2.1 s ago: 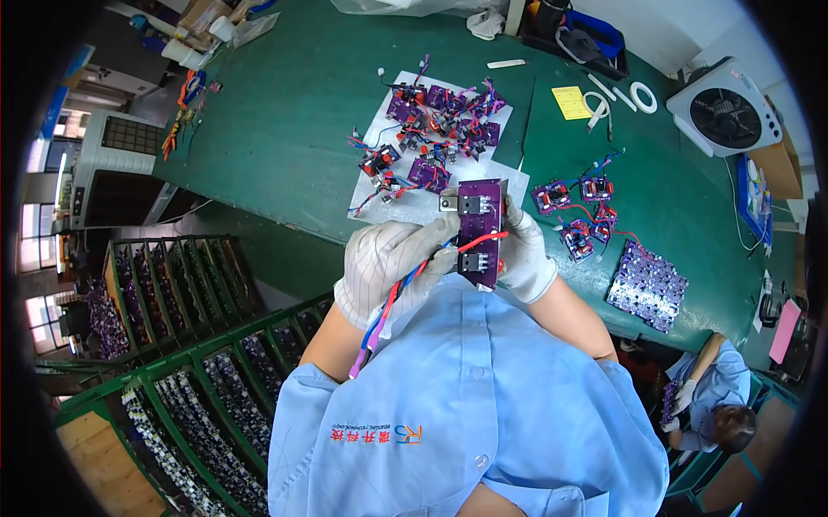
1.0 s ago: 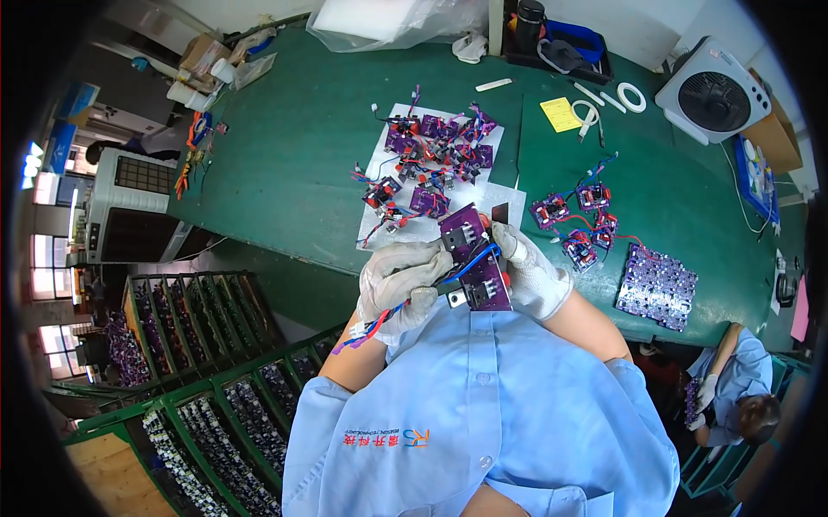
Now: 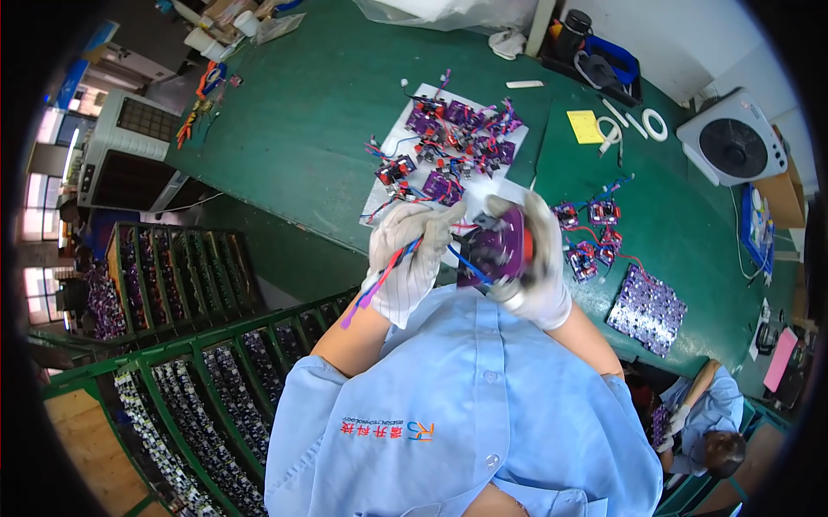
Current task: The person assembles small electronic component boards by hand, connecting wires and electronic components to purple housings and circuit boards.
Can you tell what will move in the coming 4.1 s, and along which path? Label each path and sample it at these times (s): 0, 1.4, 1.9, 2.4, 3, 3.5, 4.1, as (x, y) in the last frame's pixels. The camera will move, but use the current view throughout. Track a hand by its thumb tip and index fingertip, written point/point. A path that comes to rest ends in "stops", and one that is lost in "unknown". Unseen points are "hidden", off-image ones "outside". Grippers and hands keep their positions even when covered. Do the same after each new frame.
purple circuit board with wires: (493, 248) (472, 223) (459, 267) (471, 266) (511, 294) (563, 298) (568, 259)
left hand: (447, 224)/(459, 214) (443, 198)/(492, 205) (437, 244)/(456, 229) (464, 252)/(462, 224) (398, 213)/(459, 241) (490, 372)/(525, 231) (539, 247)/(546, 212)
right hand: (487, 280)/(510, 199) (545, 180)/(528, 190) (464, 213)/(462, 206) (491, 277)/(506, 213) (547, 286)/(512, 235) (600, 320)/(573, 223) (590, 296)/(586, 205)

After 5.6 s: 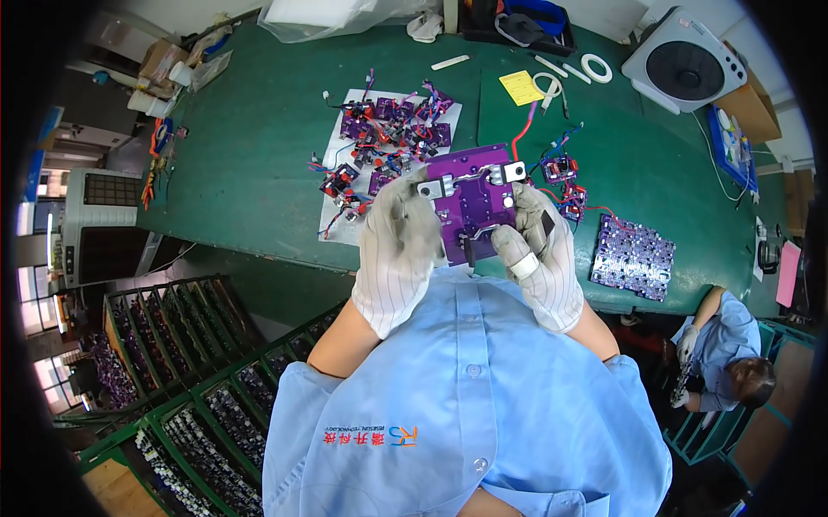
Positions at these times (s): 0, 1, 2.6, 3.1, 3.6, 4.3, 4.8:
purple circuit board with wires: (472, 203) (490, 213) (500, 273) (519, 242) (512, 231) stops
purple circuit board with wires: (391, 163) (391, 163) (391, 163) (391, 163) (389, 170) (435, 234) (421, 230)
left hand: (428, 222)/(419, 184) (443, 239)/(445, 212) (472, 276)/(480, 266) (374, 226)/(368, 219) (390, 191)/(387, 191) (356, 307)/(356, 271) (375, 291)/(386, 269)
right hand: (492, 238)/(501, 191) (560, 213)/(520, 205) (508, 244)/(495, 246) (548, 271)/(551, 253) (558, 250)/(558, 240) (479, 198)/(397, 210) (466, 189)/(390, 209)

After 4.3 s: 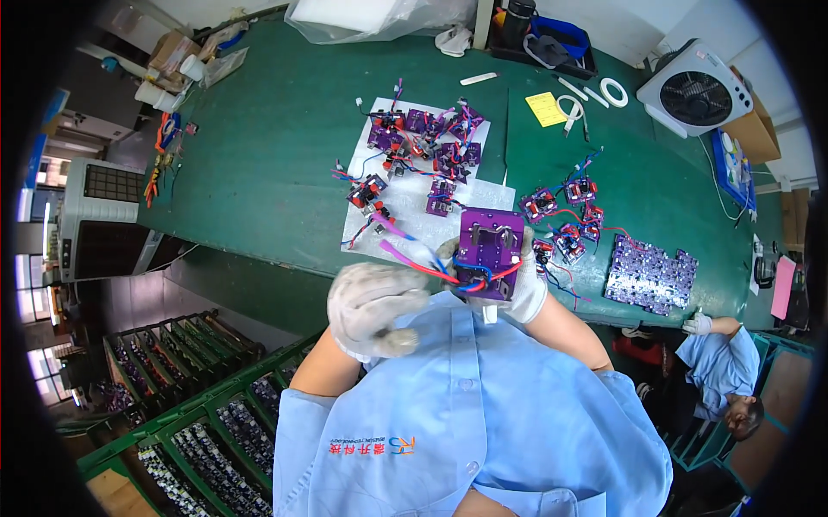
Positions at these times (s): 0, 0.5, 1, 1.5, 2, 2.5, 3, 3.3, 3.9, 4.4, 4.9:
purple circuit board with wires: (489, 255) (492, 251) (517, 227) (545, 201) (554, 226) (549, 255) (521, 253) (452, 233) (467, 255) (468, 232) (481, 239)
left hand: (424, 327)/(427, 291) (459, 312)/(482, 293) (473, 304)/(515, 275) (475, 202)/(490, 189) (496, 250)/(521, 238) (495, 301)/(526, 274) (470, 280)/(495, 262) (431, 189)/(446, 200) (466, 221)/(459, 219) (391, 203)/(391, 187) (417, 197)/(471, 200)
right hand: (538, 224)/(456, 230) (527, 215)/(453, 229) (543, 224)/(476, 231) (566, 206)/(507, 223) (548, 252)/(506, 216) (535, 207)/(537, 165) (540, 256)/(473, 222) (485, 254)/(461, 222) (476, 238)/(461, 226) (515, 205)/(507, 204) (546, 226)/(535, 221)

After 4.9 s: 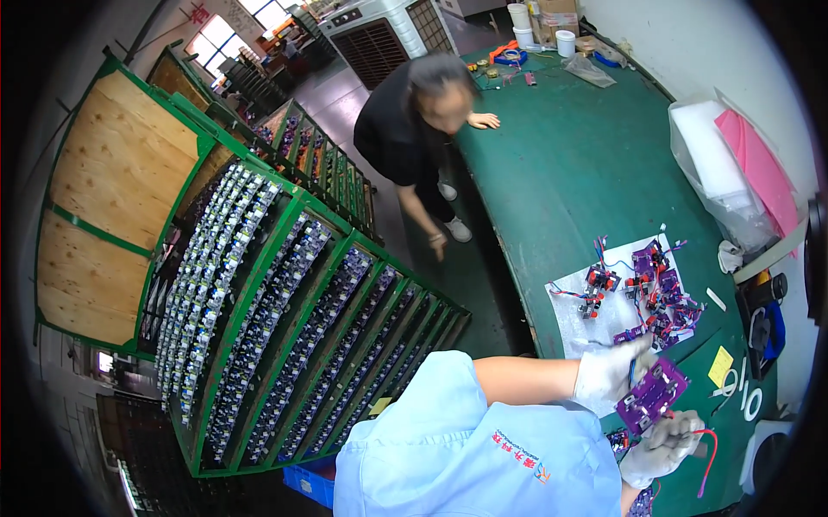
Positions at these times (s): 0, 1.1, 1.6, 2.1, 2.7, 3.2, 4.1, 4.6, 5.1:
purple circuit board with wires: (651, 396) (658, 382) (653, 428) (652, 428) (662, 446) (661, 439) (653, 454) (649, 452) (674, 440)
left hand: (649, 332)/(664, 370) (668, 342)/(668, 349) (663, 412)/(659, 407) (658, 431)/(688, 403) (611, 468)/(687, 409) (627, 470)/(680, 399) (647, 431)/(663, 429) (636, 424)/(659, 417) (655, 451)/(669, 442)
right hand: (684, 427)/(682, 419) (646, 389)/(681, 368) (662, 430)/(663, 403) (669, 432)/(664, 399) (685, 463)/(690, 398) (676, 446)/(684, 404) (673, 454)/(679, 442) (671, 459)/(685, 442) (670, 463)/(680, 443)

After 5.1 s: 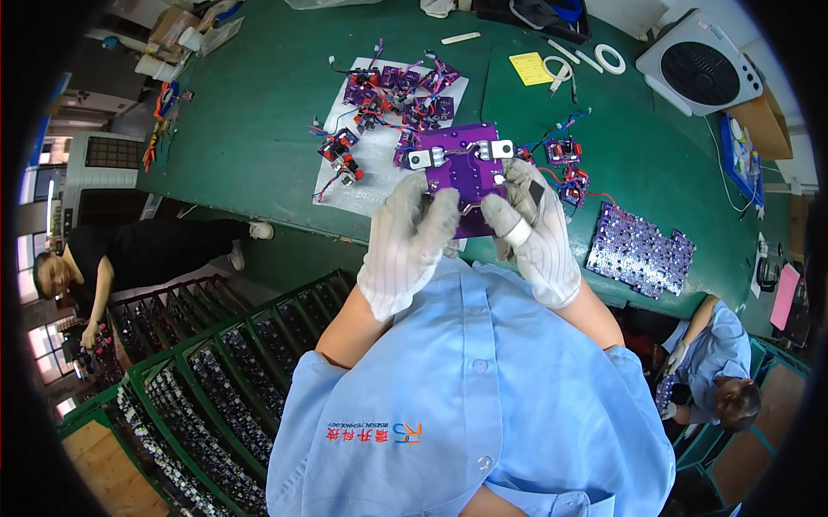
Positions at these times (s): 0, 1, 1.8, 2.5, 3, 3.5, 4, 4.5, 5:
purple circuit board with wires: (463, 181) (444, 190) (421, 173) (377, 160) (376, 166) (377, 167) (378, 162) stops
left hand: (461, 214)/(459, 190) (316, 207)/(420, 179) (379, 181)/(391, 162) (353, 174)/(357, 169) (356, 182)/(351, 174) (355, 189)/(351, 185) (354, 184)/(353, 173) (347, 193)/(342, 193) (354, 190)/(348, 180)
right hand: (488, 205)/(489, 170) (552, 167)/(467, 172) (524, 167)/(464, 165) (452, 209)/(453, 164) (443, 209)/(441, 180) (449, 207)/(441, 185) (448, 203)/(442, 180) (439, 194)/(435, 174) (444, 184)/(439, 168)

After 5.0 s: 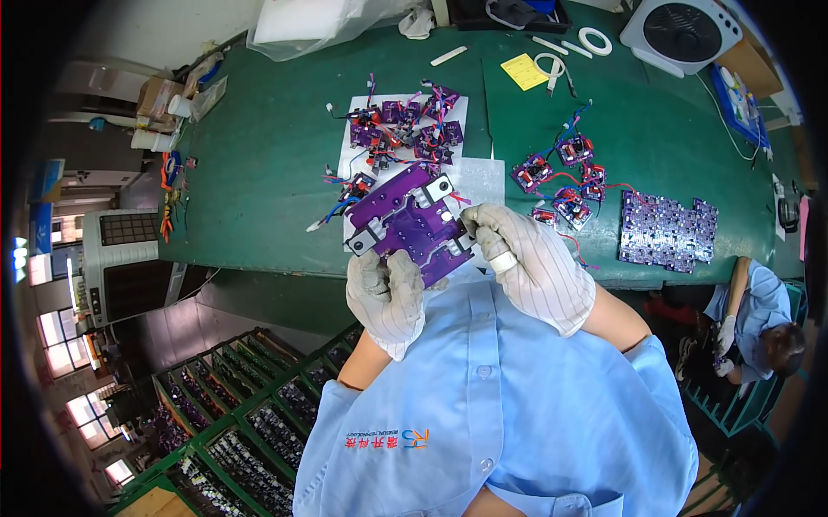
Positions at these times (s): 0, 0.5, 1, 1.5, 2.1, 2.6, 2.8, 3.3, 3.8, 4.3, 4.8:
purple circuit board with wires: (545, 217) (545, 217) (545, 217) (538, 230) (554, 184) (554, 177) (554, 177) (554, 177) (554, 177) (554, 177) hidden
purple circuit board with wires: (410, 225) (462, 222) (496, 244) (503, 252) (538, 208) (538, 203) (538, 203) (538, 203) (538, 203) (538, 203) hidden
purple circuit board with wires: hidden (428, 182) (428, 182) (428, 182) (428, 182) (427, 173) (450, 201) (439, 242) (452, 249) (531, 257) (559, 240)
purple circuit board with wires: (572, 208) (572, 208) (572, 208) (572, 208) (576, 171) stops
left hand: (395, 254)/(386, 242) (446, 248)/(441, 239) (478, 260)/(485, 245) (505, 271)/(491, 262) (528, 240)/(520, 221) (444, 193)/(438, 184) (452, 195)/(445, 194) (406, 282)/(424, 240) (430, 300)/(429, 246) (434, 271)/(423, 218) (462, 237)/(475, 191)
right hand: (484, 239)/(475, 221) (529, 214)/(508, 233) (574, 266)/(553, 253) (540, 261)/(537, 251) (559, 218)/(560, 206) (555, 240)/(554, 233) (539, 228)/(535, 226) (490, 226)/(423, 212) (491, 236)/(431, 221) (554, 225)/(493, 219) (584, 209)/(521, 201)

